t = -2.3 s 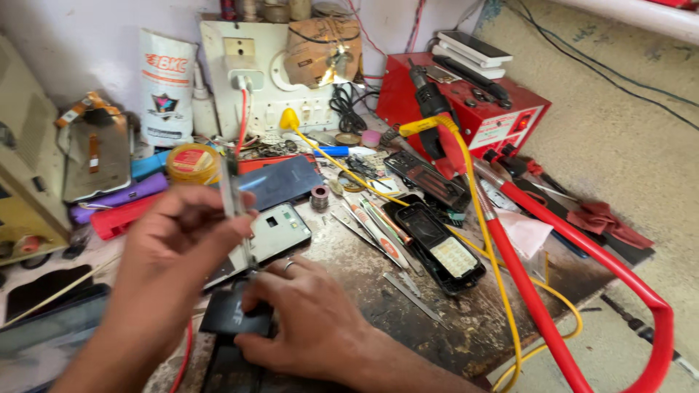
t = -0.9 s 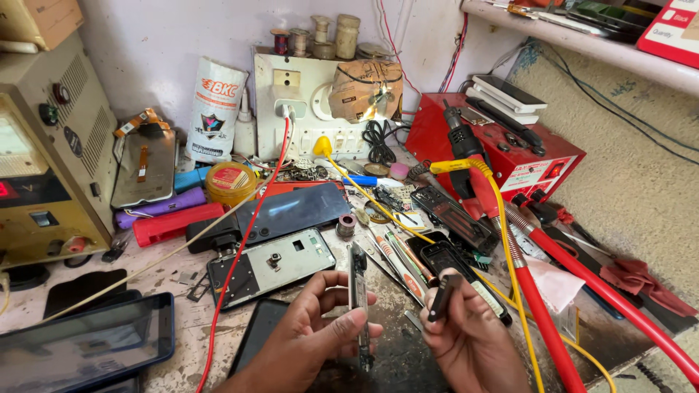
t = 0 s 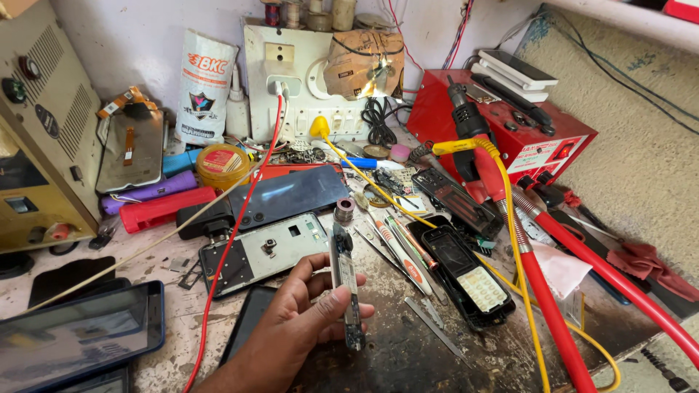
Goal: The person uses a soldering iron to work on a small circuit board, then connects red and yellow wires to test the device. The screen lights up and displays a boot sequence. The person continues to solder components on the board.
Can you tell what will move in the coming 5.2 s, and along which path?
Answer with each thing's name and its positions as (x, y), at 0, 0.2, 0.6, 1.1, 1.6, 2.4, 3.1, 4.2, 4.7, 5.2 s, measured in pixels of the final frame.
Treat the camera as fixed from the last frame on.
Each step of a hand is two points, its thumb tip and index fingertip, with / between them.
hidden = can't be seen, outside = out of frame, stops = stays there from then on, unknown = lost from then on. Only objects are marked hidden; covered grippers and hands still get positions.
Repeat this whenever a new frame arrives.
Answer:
small phone circuit board with screen: (346, 286) (344, 284) (342, 278) (340, 278) (324, 262) (171, 252) (170, 276) (352, 274) (332, 250) (379, 289)
black phone battery: hidden hidden hidden (431, 317) (388, 301) stops
thin red power supply wire: hidden hidden hidden hidden outside outside outside (151, 304) (152, 310) (140, 323)
thin yellow power supply wire: outside outside outside outside outside outside outside (135, 304) (144, 308) (140, 322)
left hand: (342, 288)/(347, 259) (337, 284)/(347, 255) (334, 280)/(343, 258) (336, 280)/(342, 256) (328, 279)/(319, 234) (176, 328)/(183, 238) (123, 314)/(182, 231) (347, 284)/(357, 255) (323, 252)/(337, 233) (365, 296)/(388, 260)
right hand: (503, 372)/(494, 343) (502, 383)/(496, 355) outside/(503, 388) (424, 332)/(435, 322) (395, 335)/(378, 289) outside outside (398, 314)/(390, 297) (444, 304)/(442, 295) (397, 319)/(393, 306)

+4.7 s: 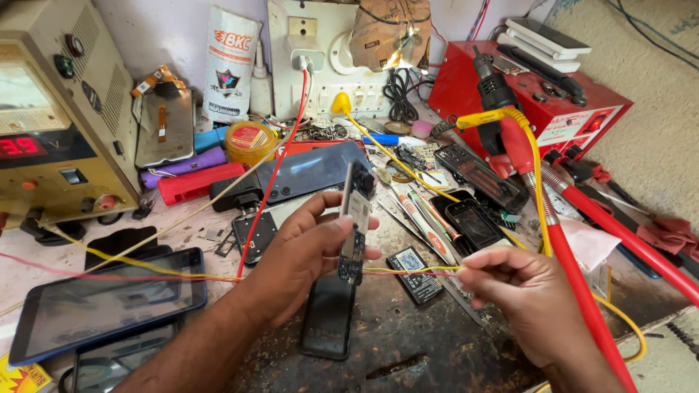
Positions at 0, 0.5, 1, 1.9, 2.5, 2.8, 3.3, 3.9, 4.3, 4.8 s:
small phone circuit board with screen: (355, 222) (403, 258) (371, 230) (366, 218) (366, 223) (370, 229) (369, 277) (373, 290) (356, 268) (373, 294)
thin red power supply wire: (186, 277) (176, 289) (230, 282) (175, 296) (175, 296) (175, 296) (175, 296) (175, 296) (184, 303) (163, 312)
thin yellow power supply wire: (180, 273) (180, 284) (189, 280) (188, 276) (196, 276) (201, 276) (210, 272) (214, 276) (205, 273) (201, 297)
left hand: (347, 223)/(360, 207) (390, 263)/(411, 232) (364, 236)/(372, 211) (362, 235)/(367, 195) (389, 265)/(372, 208) (390, 281)/(379, 227) (389, 292)/(383, 275) (391, 320)/(387, 299) (376, 302)/(372, 278) (385, 325)/(386, 308)
right hand: (465, 277)/(462, 269) (418, 290)/(414, 278) (482, 327)/(490, 307) (441, 273)/(436, 260) (402, 294)/(407, 276) (399, 298)/(404, 278) (408, 316)/(429, 293) (409, 343)/(422, 323) (518, 331)/(488, 283) (511, 356)/(508, 322)

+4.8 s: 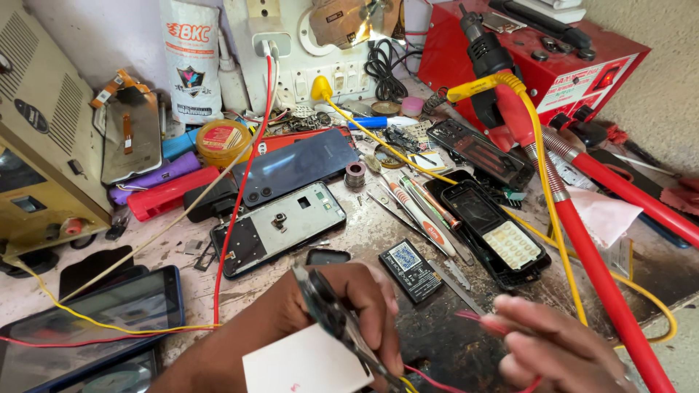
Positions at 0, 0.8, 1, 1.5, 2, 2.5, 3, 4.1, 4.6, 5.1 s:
small phone circuit board with screen: (336, 325) (345, 335) (342, 332) (347, 334) (349, 334) (348, 337) (346, 328) (350, 325) (350, 326) (349, 332)
thin red power supply wire: (137, 337) (139, 355) (139, 356) (143, 355) (148, 358) (140, 361) (141, 360) (138, 363) (137, 364) (141, 369)
thin yellow power supply wire: (153, 331) (153, 334) (153, 336) (157, 335) (152, 340) (145, 344) (146, 344) (143, 348) (142, 349) (142, 354)
left hand: (346, 373)/(357, 338) (348, 365)/(380, 349) (350, 367)/(378, 346) (356, 371)/(381, 348) (383, 388)/(378, 355) (379, 383)/(376, 355) (375, 381)/(370, 351) (369, 380)/(374, 344) (372, 376)/(373, 345) (375, 384)/(370, 353)
right hand: (525, 349)/(519, 312) (454, 385)/(459, 364) (477, 390)/(461, 366) (444, 378)/(482, 359) (439, 359)/(476, 329) (437, 360)/(460, 320) (429, 356)/(453, 303) (424, 353)/(448, 308) (424, 351)/(443, 308) (422, 350)/(431, 303)

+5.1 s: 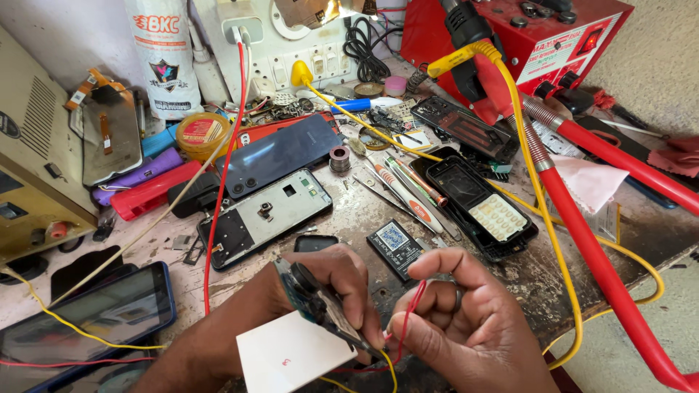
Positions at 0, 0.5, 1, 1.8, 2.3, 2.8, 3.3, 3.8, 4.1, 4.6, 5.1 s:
small phone circuit board with screen: (322, 308) (317, 302) (320, 298) (320, 294) (317, 306) (316, 316) (316, 313) (318, 310) (320, 309) (326, 304) (331, 297)
thin red power supply wire: (131, 361) (130, 357) (124, 360) (125, 365) (117, 366) (121, 367) (121, 366) (126, 366) stops
thin yellow power supply wire: (122, 346) (121, 342) (113, 346) (109, 349) (100, 347) (110, 347) (112, 351) (116, 353) (116, 356) stops
left hand: (348, 356)/(346, 327) (336, 352)/(343, 323) (354, 347)/(353, 316) (351, 340)/(348, 309) (345, 354)/(347, 316) (345, 371)/(352, 327) (348, 359)/(349, 327) (350, 362)/(347, 327) (350, 359)/(352, 324) (355, 350)/(355, 319) (352, 356)/(361, 317)
right hand: (405, 323)/(414, 276) (404, 323)/(424, 277) (424, 299)/(432, 285) (407, 300)/(405, 278) (419, 332)/(421, 326) (417, 343)/(423, 348) (402, 339)/(406, 349) (399, 338)/(402, 342) (394, 338)/(401, 343) (392, 329)/(398, 341) (394, 321)/(395, 340)

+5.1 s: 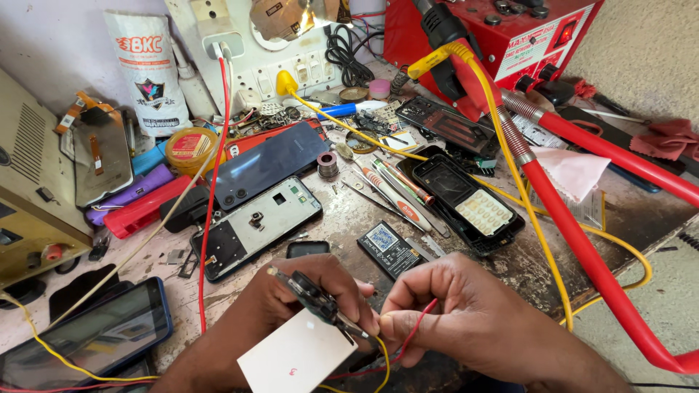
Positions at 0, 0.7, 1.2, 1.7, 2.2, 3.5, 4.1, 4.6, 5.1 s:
small phone circuit board with screen: (317, 303) (323, 251) (323, 248) (319, 245) (326, 242) stops
thin red power supply wire: (120, 384) (107, 390) (321, 351) (303, 354) outside (318, 337) stops
thin yellow power supply wire: (104, 378) (100, 381) (102, 390) outside (99, 386) (79, 391) stops
left hand: (339, 361)/(349, 322) (354, 290)/(348, 265) (350, 276)/(350, 242) (342, 273)/(345, 238) (342, 272)/(345, 239) (337, 269)/(340, 241) (331, 271)/(336, 249) stops
right hand: (383, 323)/(386, 342) (418, 302)/(422, 228) (357, 210)/(365, 183) (354, 291)/(350, 257) (361, 281)/(359, 258) (360, 283)/(359, 250) (363, 283)/(371, 225) (362, 284)/(374, 221) (360, 284)/(373, 220)

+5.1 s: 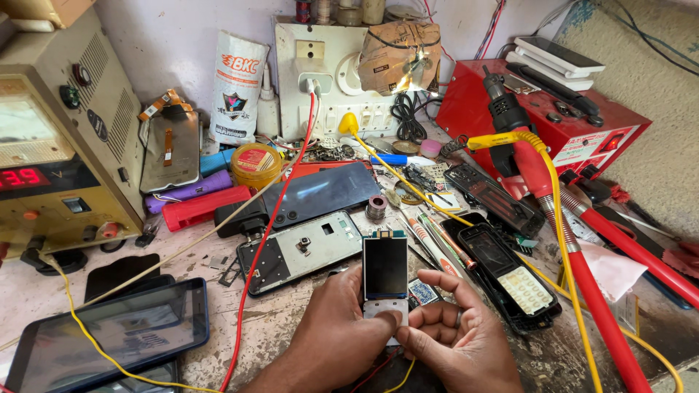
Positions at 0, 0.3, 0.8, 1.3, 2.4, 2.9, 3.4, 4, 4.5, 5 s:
thin red power supply wire: (369, 376) (369, 376) (370, 376) (370, 376) outside outside outside stops
thin yellow power supply wire: (142, 379) (141, 380) (141, 382) (141, 382) (127, 377) (124, 382) stops

